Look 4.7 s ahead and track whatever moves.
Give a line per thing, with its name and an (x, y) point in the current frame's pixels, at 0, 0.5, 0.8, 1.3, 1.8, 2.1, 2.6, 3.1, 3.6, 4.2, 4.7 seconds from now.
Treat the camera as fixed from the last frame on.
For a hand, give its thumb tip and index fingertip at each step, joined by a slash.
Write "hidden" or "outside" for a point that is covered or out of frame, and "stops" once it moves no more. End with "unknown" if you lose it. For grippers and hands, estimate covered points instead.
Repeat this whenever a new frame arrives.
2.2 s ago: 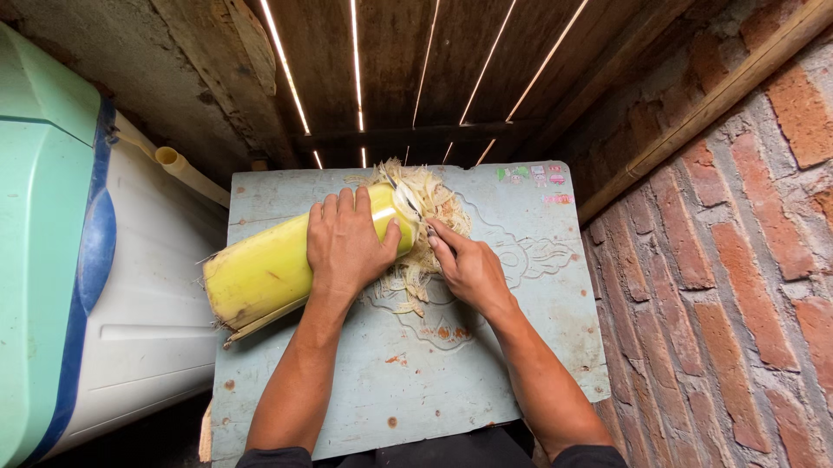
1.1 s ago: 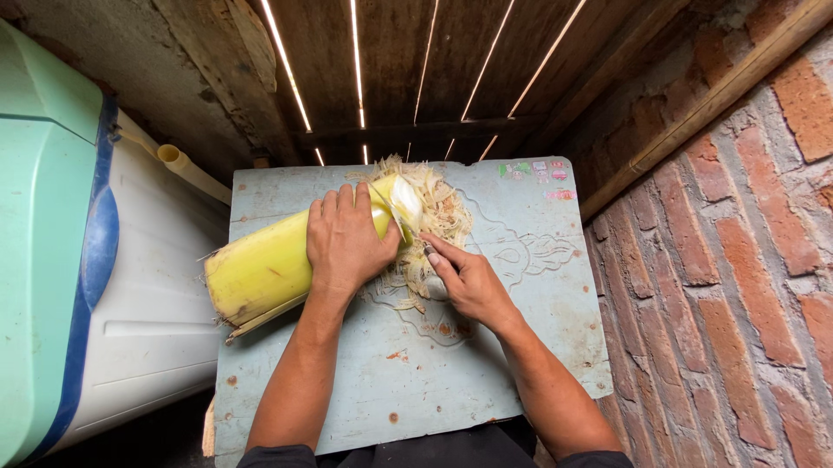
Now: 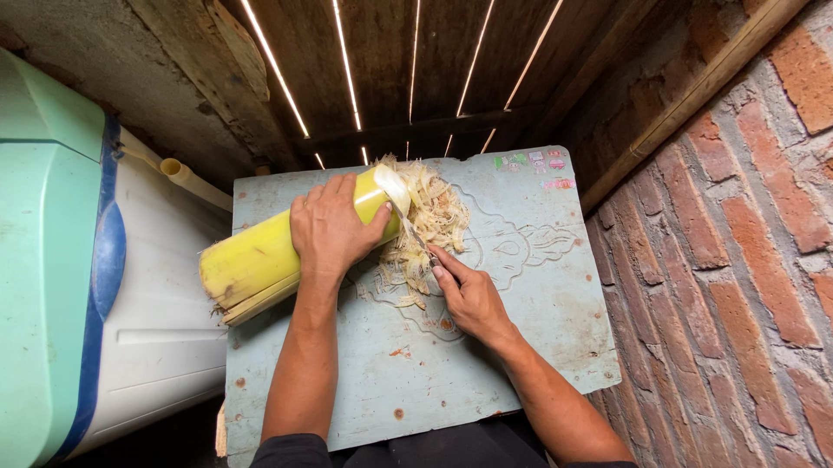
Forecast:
small knife: (415, 235) (417, 232) (407, 210) (411, 210) (412, 205) (425, 227) (423, 224) (417, 219) (408, 234) (409, 230) (414, 228)
right hand: (437, 271)/(432, 244) (429, 258)/(426, 229) (422, 240)/(419, 215) (424, 238)/(422, 217) (425, 232)/(425, 213) (434, 248)/(431, 223) (434, 246)/(431, 226) (430, 243)/(429, 222) (430, 265)/(429, 241) (427, 254)/(424, 228) (430, 251)/(427, 225)

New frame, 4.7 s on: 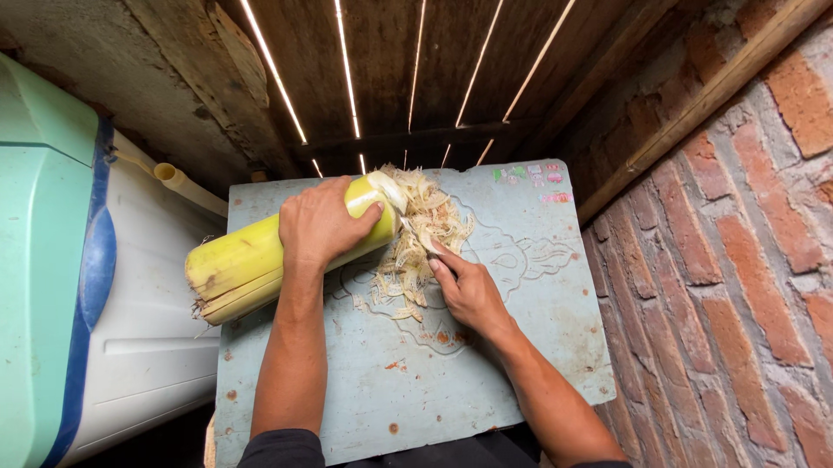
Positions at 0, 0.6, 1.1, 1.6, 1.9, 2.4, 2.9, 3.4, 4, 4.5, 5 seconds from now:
small knife: (414, 234) (413, 225) (420, 229) (417, 227) (404, 208) (407, 205) (411, 240) (401, 225) (384, 206) (389, 205) (392, 202)
right hand: (429, 257)/(427, 232) (430, 252)/(429, 232) (434, 257)/(434, 236) (430, 245)/(433, 233) (421, 231)/(419, 227) (423, 226)/(420, 217) (431, 267)/(431, 243) (420, 250)/(418, 227) (409, 237)/(409, 215) (413, 236)/(414, 220) (414, 230)/(416, 210)

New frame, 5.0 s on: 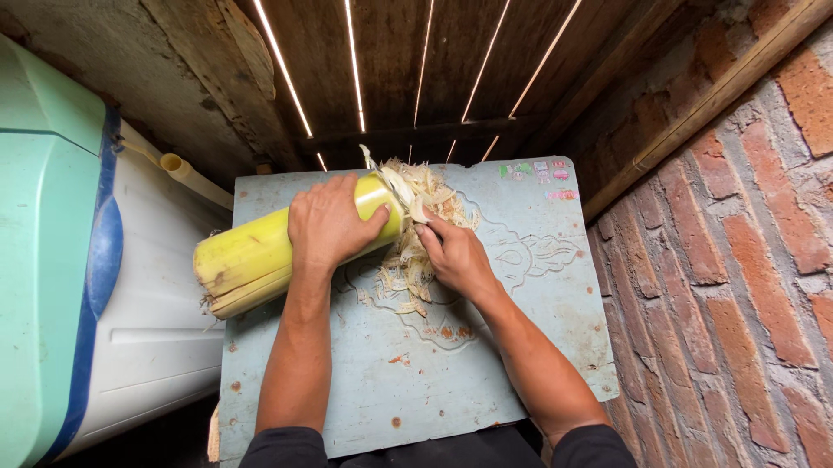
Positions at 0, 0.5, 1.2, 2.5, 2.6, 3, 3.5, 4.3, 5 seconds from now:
small knife: (401, 200) (404, 202) (422, 217) (407, 223) (402, 218) (411, 224) (414, 227) (414, 234) (410, 234)
right hand: (422, 229)/(424, 209) (425, 228)/(428, 212) (437, 235)/(437, 224) (430, 251)/(425, 229) (423, 242)/(420, 220) (435, 254)/(431, 230) (434, 251)/(433, 230) (438, 262)/(433, 237) (434, 262)/(430, 235)

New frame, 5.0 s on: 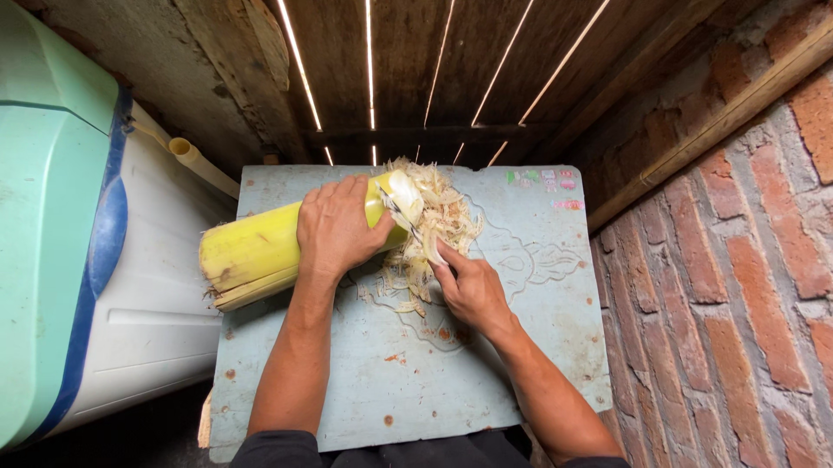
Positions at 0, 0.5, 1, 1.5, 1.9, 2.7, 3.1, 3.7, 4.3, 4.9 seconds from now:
small knife: (415, 234) (419, 234) (426, 233) (427, 229) (431, 228) (424, 201) (425, 232) (408, 208) (420, 216) (435, 228)
right hand: (438, 265)/(435, 237) (440, 263)/(440, 238) (442, 260)/(443, 237) (447, 261)/(448, 237) (445, 253)/(448, 230) (434, 221)/(438, 203) (444, 260)/(443, 234) (425, 230)/(425, 209) (438, 245)/(439, 225) (449, 256)/(450, 235)

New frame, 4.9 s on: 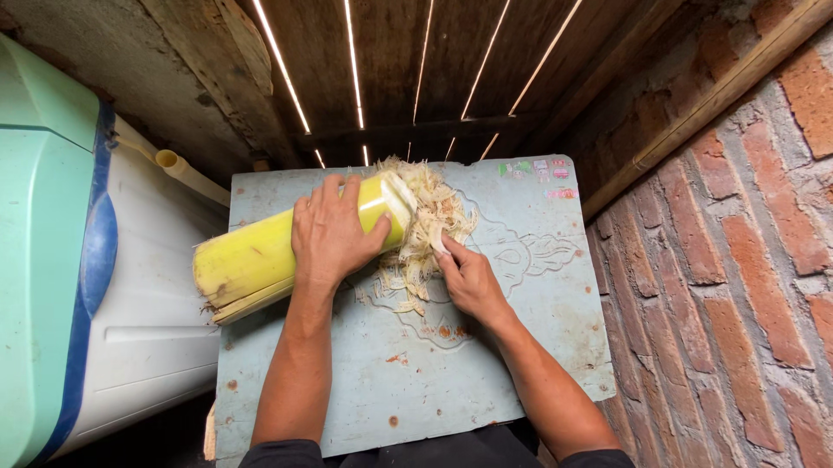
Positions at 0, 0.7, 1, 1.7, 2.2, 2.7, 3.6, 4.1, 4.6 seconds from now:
small knife: (426, 227) (413, 239) (412, 234) (413, 230) (415, 238) (413, 228) (418, 230) (417, 218) (412, 219)
left hand: (386, 218)/(354, 178) (375, 205)/(341, 184) (377, 198)/(341, 180) (377, 197)/(341, 183) (379, 196)/(341, 187) (382, 196)/(343, 187) (381, 196)/(344, 184) (379, 196)/(343, 184) (357, 169)/(347, 176)
right hand: (441, 254)/(442, 234) (435, 265)/(434, 243) (432, 263)/(432, 241) (426, 251)/(428, 226) (425, 255)/(427, 227) (425, 250)/(430, 226) (432, 252)/(434, 231) (430, 242)/(433, 225) (422, 240)/(428, 220)

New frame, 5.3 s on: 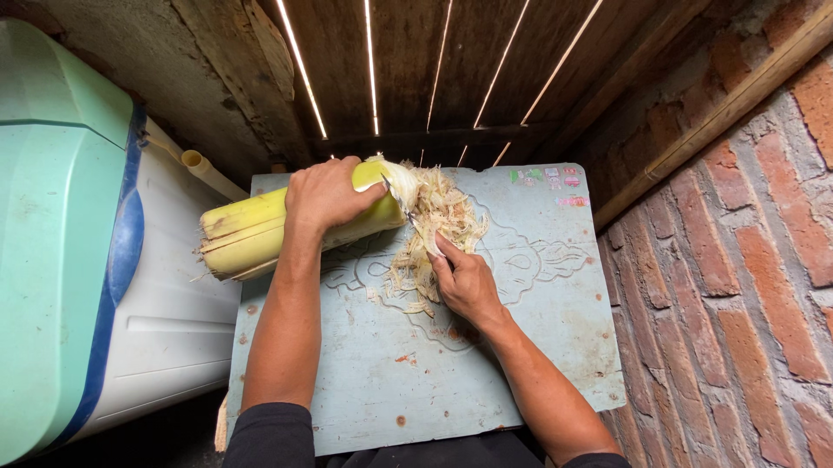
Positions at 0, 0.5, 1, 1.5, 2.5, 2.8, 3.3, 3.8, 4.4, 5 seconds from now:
small knife: (416, 226) (418, 226) (417, 226) (420, 222) (428, 219) (418, 196) (423, 195) (411, 223) (405, 205) (417, 219)
right hand: (432, 252)/(433, 231) (431, 251)/(432, 228) (429, 246)/(433, 224) (433, 247)/(437, 226) (440, 244)/(445, 227) (431, 222)/(435, 207) (432, 216)/(436, 203) (429, 258)/(433, 235) (425, 234)/(425, 213) (428, 239)/(431, 217)

